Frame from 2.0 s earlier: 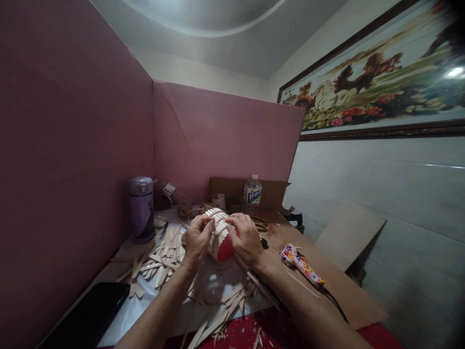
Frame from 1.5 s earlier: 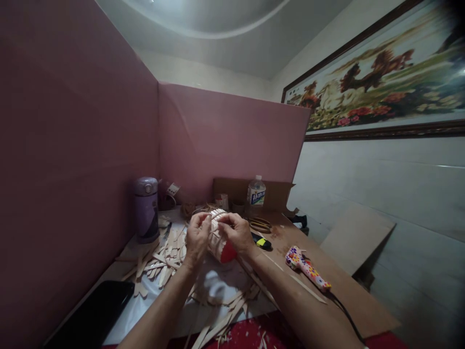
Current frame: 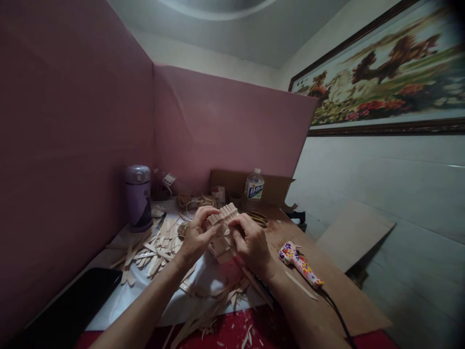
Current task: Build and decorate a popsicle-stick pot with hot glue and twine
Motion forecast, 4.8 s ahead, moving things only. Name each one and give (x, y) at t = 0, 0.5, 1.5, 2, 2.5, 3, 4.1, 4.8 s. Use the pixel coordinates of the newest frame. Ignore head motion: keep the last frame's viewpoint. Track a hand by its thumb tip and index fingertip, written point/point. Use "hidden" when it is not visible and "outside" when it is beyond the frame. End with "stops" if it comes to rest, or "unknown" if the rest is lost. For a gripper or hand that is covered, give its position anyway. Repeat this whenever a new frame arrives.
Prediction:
left hand: (221, 224)/(220, 216) (225, 224)/(224, 232) (223, 222)/(223, 236) (225, 226)/(223, 234) (221, 227)/(218, 222) (221, 226)/(217, 214) (224, 227)/(224, 221) (225, 221)/(225, 227)
right hand: (233, 227)/(229, 230) (231, 229)/(227, 233) (229, 231)/(224, 232) (230, 231)/(225, 231) (234, 227)/(230, 232) (231, 232)/(230, 236) (236, 225)/(232, 228) (238, 222)/(232, 219)

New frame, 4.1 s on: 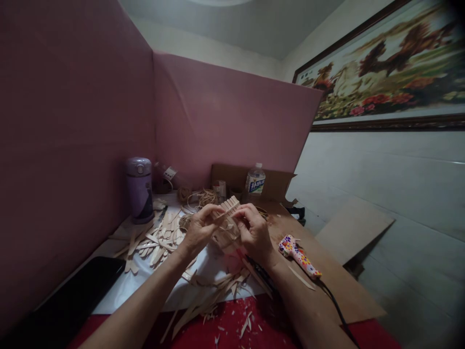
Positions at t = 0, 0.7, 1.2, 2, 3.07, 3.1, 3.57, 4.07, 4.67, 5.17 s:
floral-patterned hot glue gun: (298, 256) (298, 256) (293, 250) (267, 231) (254, 229) (255, 229) (254, 229) (255, 229) (256, 229) (296, 226)
right hand: (237, 217)/(233, 221) (240, 214)/(233, 212) (291, 254)/(291, 246) (261, 241)/(267, 264) (247, 237)/(257, 258) (246, 237)/(257, 258) (247, 239)/(258, 259) (247, 238)/(259, 260) (248, 237)/(258, 259) (290, 235)/(293, 240)

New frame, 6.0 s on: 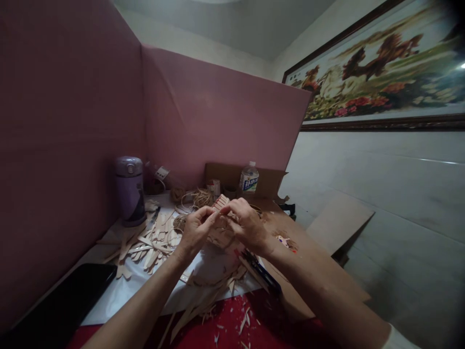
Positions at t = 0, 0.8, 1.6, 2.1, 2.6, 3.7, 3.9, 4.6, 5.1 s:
left hand: (220, 213)/(219, 219) (218, 217)/(215, 215) (220, 216)/(216, 205) stops
right hand: (226, 217)/(221, 217) (232, 213)/(230, 216) (227, 215)/(229, 221) stops

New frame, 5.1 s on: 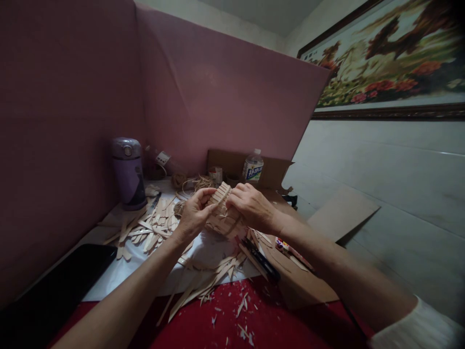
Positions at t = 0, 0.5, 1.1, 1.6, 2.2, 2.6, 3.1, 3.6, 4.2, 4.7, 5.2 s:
wooden popsicle stick: hidden hidden hidden hidden hidden hidden (253, 242) (246, 200) stops
right hand: (229, 206)/(229, 207) (227, 209)/(230, 211) (230, 207)/(232, 212) (232, 207)/(232, 213) (240, 208)/(233, 206) (261, 243)/(259, 250) (255, 246)/(253, 252) (245, 199)/(252, 200) stops

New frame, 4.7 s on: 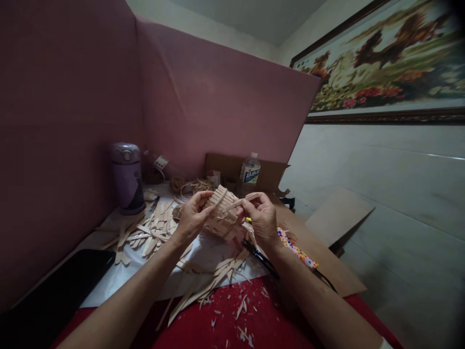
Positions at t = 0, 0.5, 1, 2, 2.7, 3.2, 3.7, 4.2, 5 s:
wooden popsicle stick: (240, 202) (240, 203) (240, 204) (233, 222) (231, 222) (229, 226) (230, 225) (227, 227) (227, 228)
right hand: (242, 198)/(248, 200) (241, 199)/(247, 200) (243, 199)/(249, 201) (242, 237)/(232, 229) (237, 241)/(232, 231) (234, 244)/(228, 234) (235, 242)/(229, 231) (231, 247)/(226, 234) (231, 247)/(224, 234)

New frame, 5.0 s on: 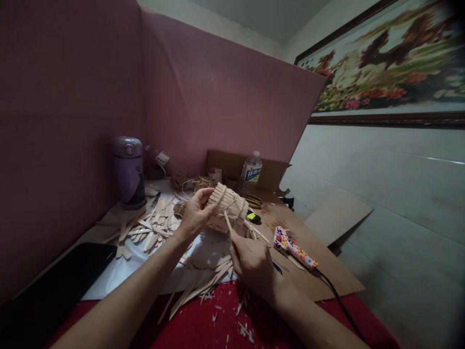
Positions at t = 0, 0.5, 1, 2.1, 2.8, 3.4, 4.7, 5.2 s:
wooden popsicle stick: (230, 225) (257, 216) hidden hidden hidden hidden hidden hidden
left hand: (221, 204)/(216, 191) (216, 199)/(207, 190) (215, 201)/(210, 192) (226, 216)/(223, 199) stops
right hand: (233, 244)/(226, 231) (259, 228)/(257, 229) (234, 207)/(240, 209) (237, 213)/(242, 214) (238, 214)/(243, 215) stops

